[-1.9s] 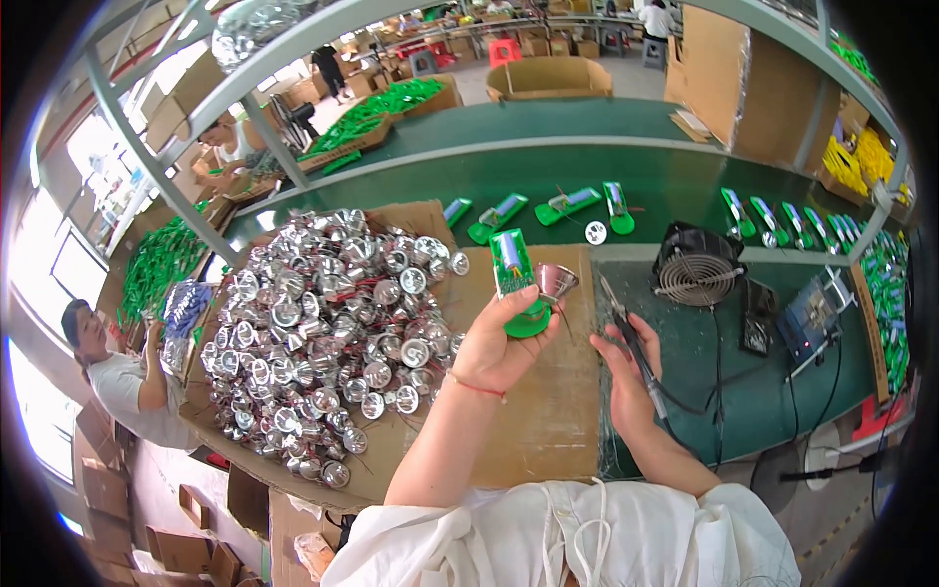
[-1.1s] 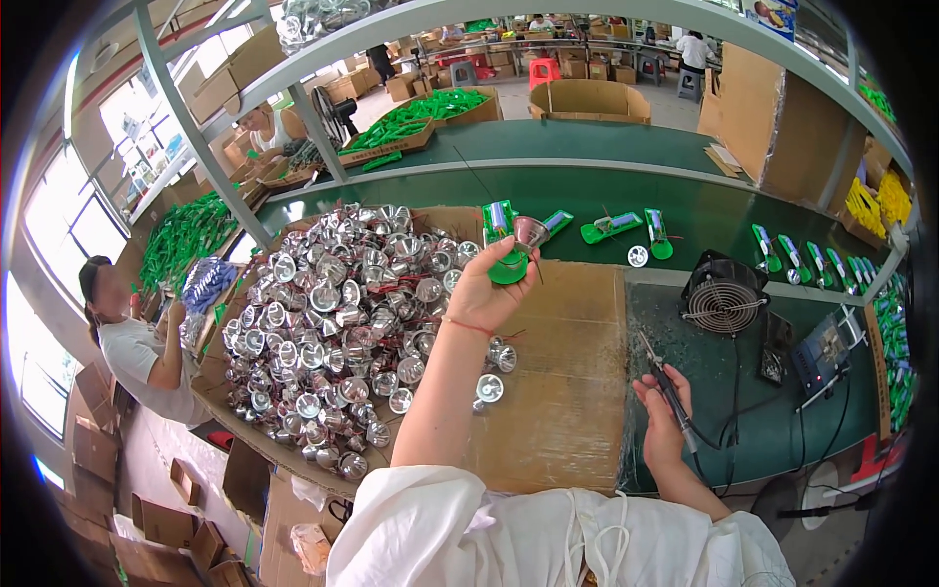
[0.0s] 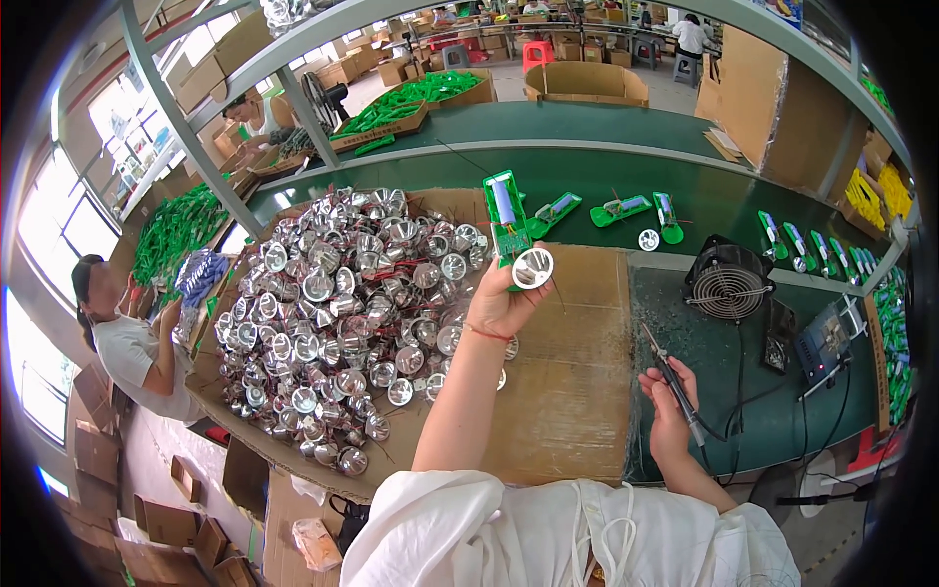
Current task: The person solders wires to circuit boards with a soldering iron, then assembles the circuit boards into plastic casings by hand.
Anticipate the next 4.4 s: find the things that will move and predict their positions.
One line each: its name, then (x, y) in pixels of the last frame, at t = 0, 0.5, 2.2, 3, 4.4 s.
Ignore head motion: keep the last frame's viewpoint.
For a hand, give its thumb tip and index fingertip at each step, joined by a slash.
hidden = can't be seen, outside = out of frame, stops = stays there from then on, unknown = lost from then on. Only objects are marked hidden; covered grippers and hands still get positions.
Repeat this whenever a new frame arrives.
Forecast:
soldering iron: (673, 384) (676, 386) (677, 403) (685, 395) (689, 402)
green casing with battery and reflector: (508, 223) (480, 221) (530, 243) (557, 286) (579, 210)
left hand: (520, 262)/(526, 236) (519, 278)/(507, 246) (561, 295)/(550, 256) (577, 339)/(571, 294) (578, 233)/(583, 225)
right hand: (659, 383)/(669, 358) (661, 382)/(669, 360) (666, 398)/(670, 388) stops

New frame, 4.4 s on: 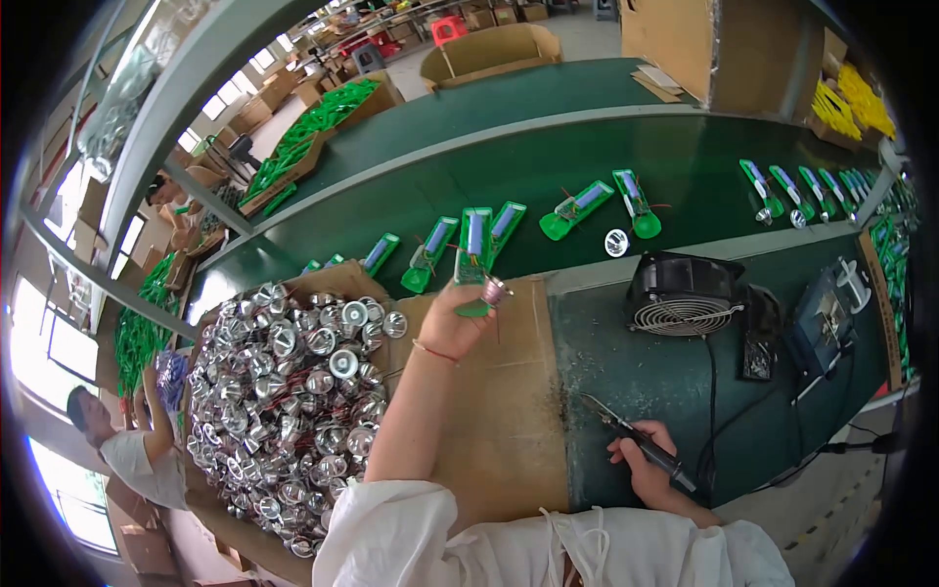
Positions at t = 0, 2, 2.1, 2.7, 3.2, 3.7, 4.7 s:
soldering iron: (650, 449) (642, 462) (641, 460) (640, 448) (655, 421) (658, 431) (593, 475)
green casing with battery and reflector: (474, 257) (585, 174) stops
green casing with battery: (575, 210) (583, 233) (577, 237) (479, 346) (515, 420) stops
green casing with battery: (503, 230) (519, 232) (524, 232) (437, 340) (434, 361) stops
silver reflector with wires: hidden hidden hidden hidden (407, 463) (428, 413) hidden
left hand: (479, 286)/(487, 269) (569, 261)/(545, 243) (561, 265)/(537, 248) (483, 381)/(456, 369) (474, 478)/(449, 465) (409, 395)/(407, 393) (497, 447)/(492, 450)
right hand: (625, 439)/(631, 427) (611, 454)/(626, 436) (610, 454)/(625, 436) (618, 440)/(624, 427) (645, 413)/(645, 401) (642, 421)/(643, 409) (568, 471)/(575, 463)

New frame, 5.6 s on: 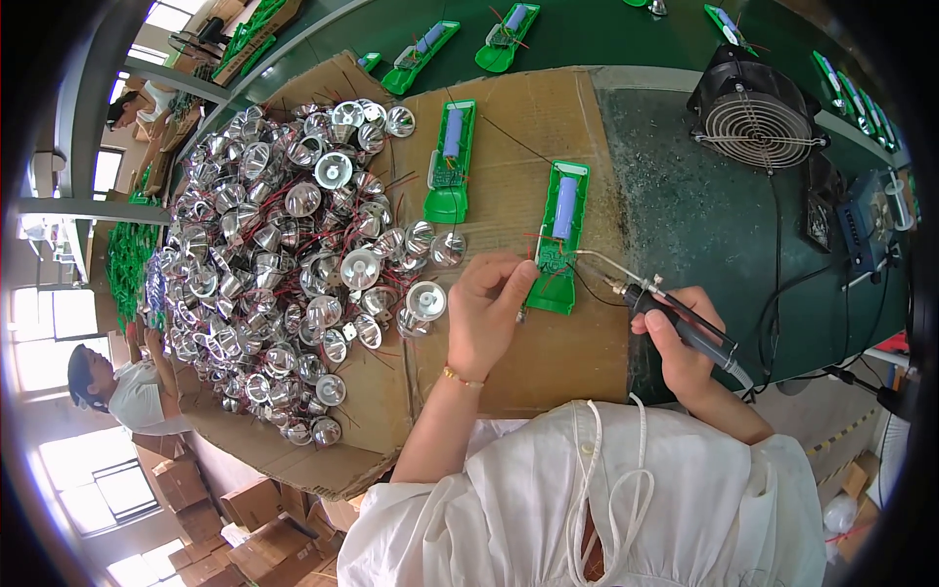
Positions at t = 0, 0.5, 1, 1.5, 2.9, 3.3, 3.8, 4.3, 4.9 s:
soldering iron: (675, 320) (668, 324) (684, 322) (721, 308) (710, 265) (720, 263) (724, 267) (723, 262) (736, 279)
green casing with battery: (559, 238) (559, 238) (559, 238) (561, 233) outside hidden hidden hidden hidden
green casing with battery: (508, 37) (508, 37) (508, 37) (508, 37) (508, 37) (508, 37) (508, 37) (508, 37) (571, 39)
silver reflector with wires: (518, 313) (548, 339) (547, 339) (545, 338) outside hidden hidden hidden hidden
left hand: (530, 269)/(527, 264) (545, 292)/(538, 290) (544, 289)/(537, 289) (534, 295)/(528, 288) outside unknown
right hand: (651, 310)/(659, 300) (639, 312)/(650, 306) (660, 309)/(666, 298) (701, 291)/(701, 285) (697, 258)/(699, 256) (700, 243)/(703, 243) (702, 243)/(703, 242) (707, 247)/(708, 247) (719, 267)/(721, 264)

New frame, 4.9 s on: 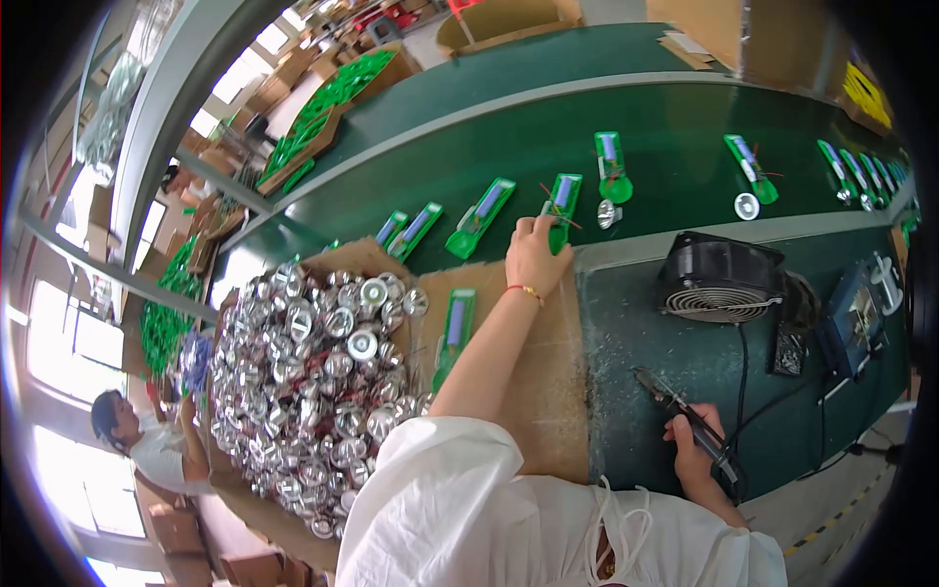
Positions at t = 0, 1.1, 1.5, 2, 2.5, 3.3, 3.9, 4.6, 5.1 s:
soldering iron: (694, 423) (688, 432) (667, 452) (648, 466) (631, 470) (623, 448) (635, 458) (633, 460) (644, 454)
green casing with battery: (560, 210) (544, 384) stops
silver reflector with wires: hidden (479, 454) (486, 451) (495, 448) (503, 445) (507, 435) (502, 433) (514, 440) (513, 441)
left hand: (560, 251)/(549, 226) (491, 463)/(475, 443) (503, 428)/(496, 426) (525, 441)/(516, 444) (530, 434)/(522, 433) (532, 423)/(524, 425) (528, 419)/(524, 420) (538, 432)/(533, 431) (537, 432)/(532, 430)
right hand: (677, 415)/(682, 410) (677, 416)/(677, 406) (652, 441)/(655, 428) (634, 463)/(640, 446) (605, 464)/(617, 451) (600, 436)/(608, 434) (612, 447)/(621, 439) (607, 449)/(616, 444) (625, 444)/(634, 436)

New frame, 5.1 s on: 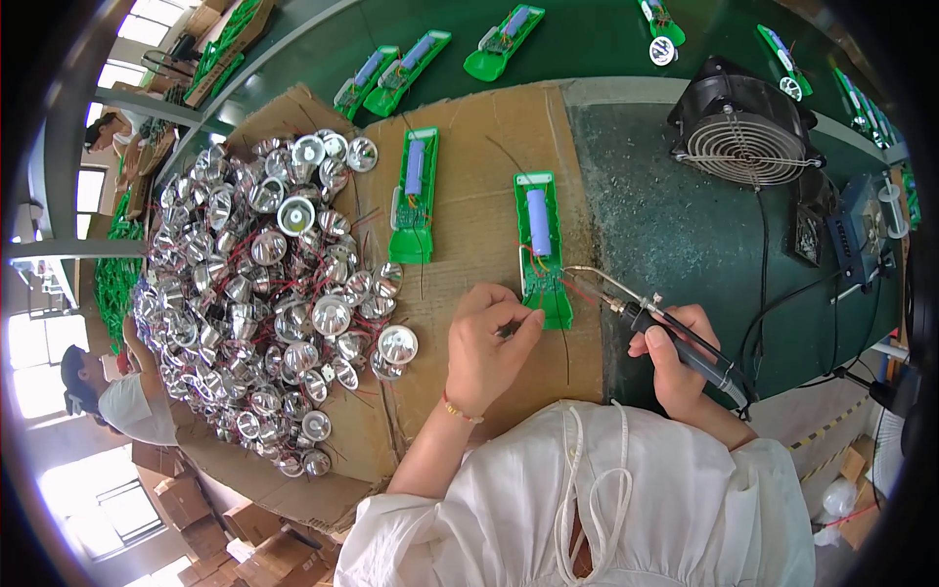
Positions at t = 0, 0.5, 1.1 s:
soldering iron: (675, 342) (703, 318) (695, 319)
green casing with battery: (540, 249) (587, 175) (608, 17)
green casing with battery: (503, 41) (503, 41) (525, 99)
silver reflector with wires: (508, 329) (559, 273) (571, 54)
left hand: (534, 315)/(528, 314) (552, 222)/(542, 239) (532, 129)/(503, 102)
right hand: (653, 328)/(660, 319) (675, 299)/(681, 294) (668, 296)/(674, 292)

